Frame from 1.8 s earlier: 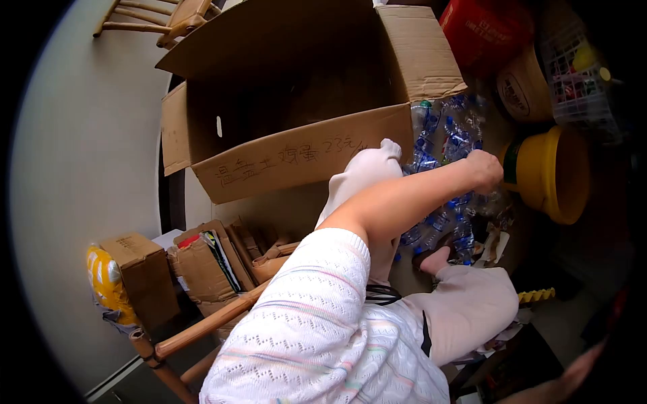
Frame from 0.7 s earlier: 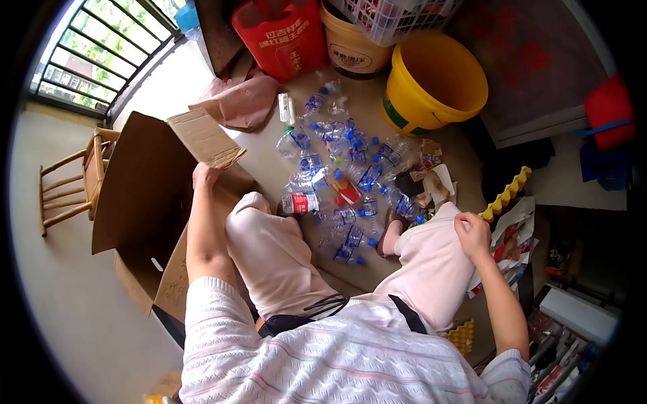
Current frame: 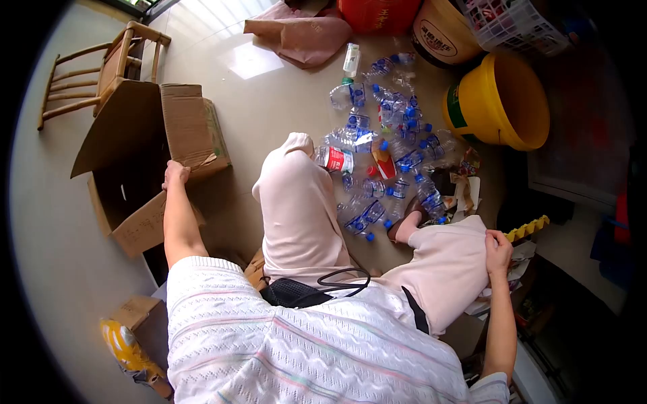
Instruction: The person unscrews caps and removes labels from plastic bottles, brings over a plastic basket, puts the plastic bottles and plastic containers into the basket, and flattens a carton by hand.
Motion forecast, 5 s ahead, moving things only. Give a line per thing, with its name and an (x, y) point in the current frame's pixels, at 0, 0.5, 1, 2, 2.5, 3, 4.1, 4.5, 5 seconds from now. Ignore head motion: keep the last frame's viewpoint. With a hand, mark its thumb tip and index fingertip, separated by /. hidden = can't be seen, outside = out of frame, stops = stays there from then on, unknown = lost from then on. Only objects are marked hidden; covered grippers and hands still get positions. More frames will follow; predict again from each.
large open cardboard box: (150, 162) (153, 151) (147, 150) (137, 154) stops
bamboo chair with black binding: (248, 271) (248, 271) (248, 271) (248, 271) (248, 271) (329, 347) (268, 331) (241, 363) (156, 367)
left hand: (189, 167)/(174, 164) (186, 169)/(174, 162) (183, 170)/(169, 163) (356, 149)/(361, 142) (362, 170)/(361, 170) (329, 183)/(331, 177) (510, 209)/(504, 205) (510, 131)/(505, 134) (466, 195)/(462, 195)
right hand: (490, 234)/(490, 232) (493, 234)/(492, 233) (485, 223)/(485, 225) (479, 208)/(478, 209) (461, 254)/(461, 256) (320, 395)/(323, 395) outside unknown

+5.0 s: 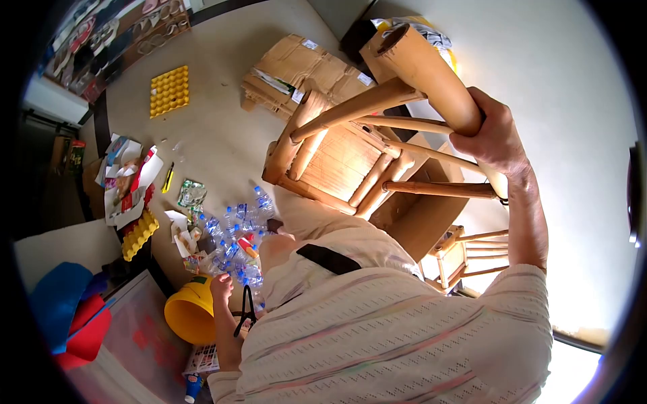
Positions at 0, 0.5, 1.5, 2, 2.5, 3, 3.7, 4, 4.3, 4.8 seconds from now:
bamboo chair with black binding: (369, 151) (384, 146) (368, 168) (358, 172) (408, 157) (413, 128) (405, 135) (411, 141) (406, 139) (451, 159)
left hand: (231, 278)/(229, 274) (243, 236)/(242, 234) (365, 157)/(363, 146) (361, 152)/(359, 150) (429, 155)/(429, 149) (435, 130)/(434, 121) (420, 136)/(419, 126) (427, 141)/(424, 132) (412, 138)/(409, 130) (476, 168)/(477, 160)
right hand: (458, 132)/(457, 103) (480, 128)/(479, 110) (453, 167)/(461, 145) (456, 178)/(461, 157) (502, 174)/(516, 156) (492, 144)/(502, 130) (479, 141)/(486, 129) (483, 156)/(491, 145) (485, 151)/(490, 141) (517, 183)/(521, 173)

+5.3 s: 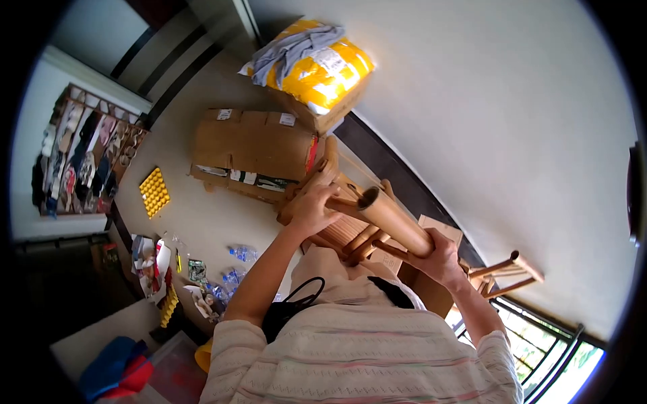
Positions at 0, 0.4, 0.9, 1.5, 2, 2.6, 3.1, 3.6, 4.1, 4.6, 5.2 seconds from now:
bamboo chair with black binding: (349, 220) (358, 210) (376, 202) (384, 176) (387, 175) (387, 175) hidden hidden hidden hidden hidden
left hand: (337, 210)/(336, 195) (278, 273)/(275, 269) (286, 284)/(284, 283) (282, 298)/(280, 297) (246, 274)/(245, 273) (259, 296)/(259, 294) (211, 302)/(213, 302) (179, 284)/(182, 284) (154, 283)/(158, 284) (127, 290)/(130, 291) (110, 272)/(112, 274)
right hand: (411, 255)/(421, 235) (447, 269)/(456, 251) (415, 197)/(418, 182) (449, 143)/(452, 119) (419, 222)/(419, 219) (327, 162)/(327, 159) (256, 177)/(258, 177) (195, 154)/(197, 155) (110, 175)/(114, 174) (107, 179)/(110, 179) (82, 190)/(84, 192)

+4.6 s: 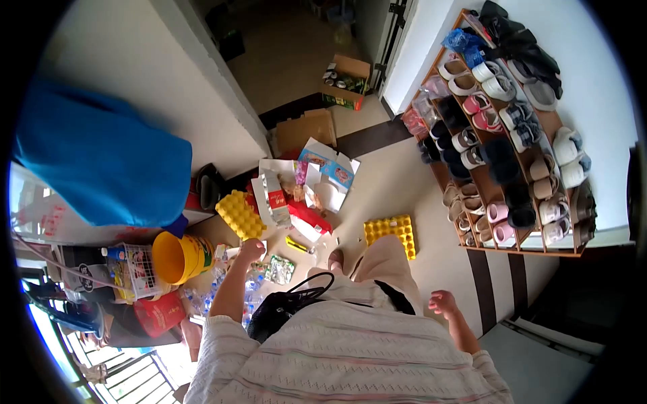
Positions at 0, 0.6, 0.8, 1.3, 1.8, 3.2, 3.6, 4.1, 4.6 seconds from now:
left hand: (264, 250)/(262, 249) (305, 182)/(302, 184) (311, 168)/(308, 171) (282, 122)/(279, 125) (251, 51)/(249, 55) outside/(255, 0) outside outside/(269, 2) outside/(265, 2)
right hand: (431, 299)/(430, 296) (461, 167)/(456, 169) (452, 126)/(452, 130) (424, 117)/(424, 113) (362, 54)/(362, 57) outside/(290, 0) outside (302, 17)/(303, 20) (310, 7)/(317, 7)

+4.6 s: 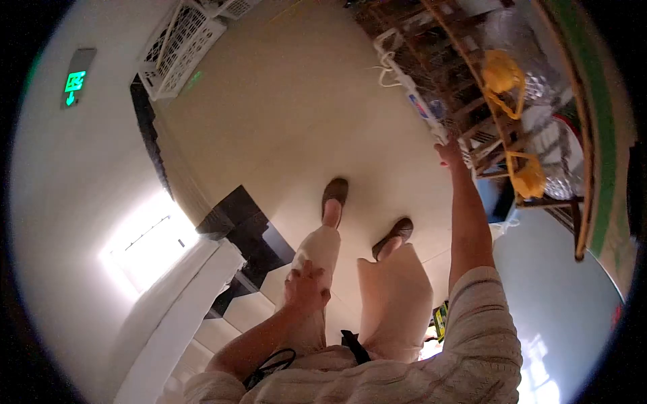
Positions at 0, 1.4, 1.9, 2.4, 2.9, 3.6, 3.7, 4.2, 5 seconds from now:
white plastic basket: (417, 96) (360, 234) (415, 312) (467, 366) (461, 379) (445, 402) (447, 400) (456, 384) (468, 403)
left hand: (325, 293)/(320, 271) (317, 295)/(315, 279) (384, 340)/(361, 309) (454, 368)/(453, 362) (480, 382)/(487, 375) (461, 403)/(469, 393) (463, 403)/(471, 393) (472, 389)/(476, 383) (475, 403)/(476, 402)
right hand: (435, 145)/(449, 131) (391, 271)/(391, 257) (384, 367)/(390, 356) outside outside outside outside outside outside

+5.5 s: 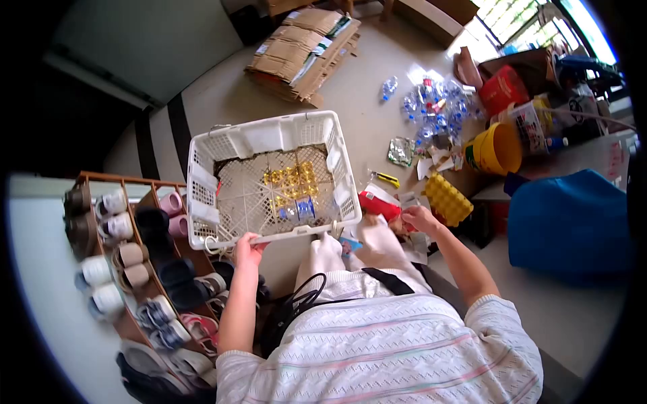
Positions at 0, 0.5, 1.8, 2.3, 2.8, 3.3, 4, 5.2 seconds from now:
white plastic basket: (271, 182) (319, 86) (403, 36) (399, 50) (395, 55) stops
clear bottle with blue cap and label: (388, 89) (388, 89) (388, 89) (388, 89) (388, 89) (388, 89) (406, 56) hidden
left hand: (253, 234)/(252, 234) (290, 113)/(287, 111) (397, 30)/(395, 31) (395, 44)/(392, 46) (417, 84)/(414, 87) stops
right hand: (402, 217)/(400, 218) (432, 169)/(430, 171) (415, 84)/(415, 90) (412, 87)/(413, 91) (414, 91)/(415, 94) (392, 84)/(397, 82) (422, 68)/(423, 73) (409, 103)/(413, 101)

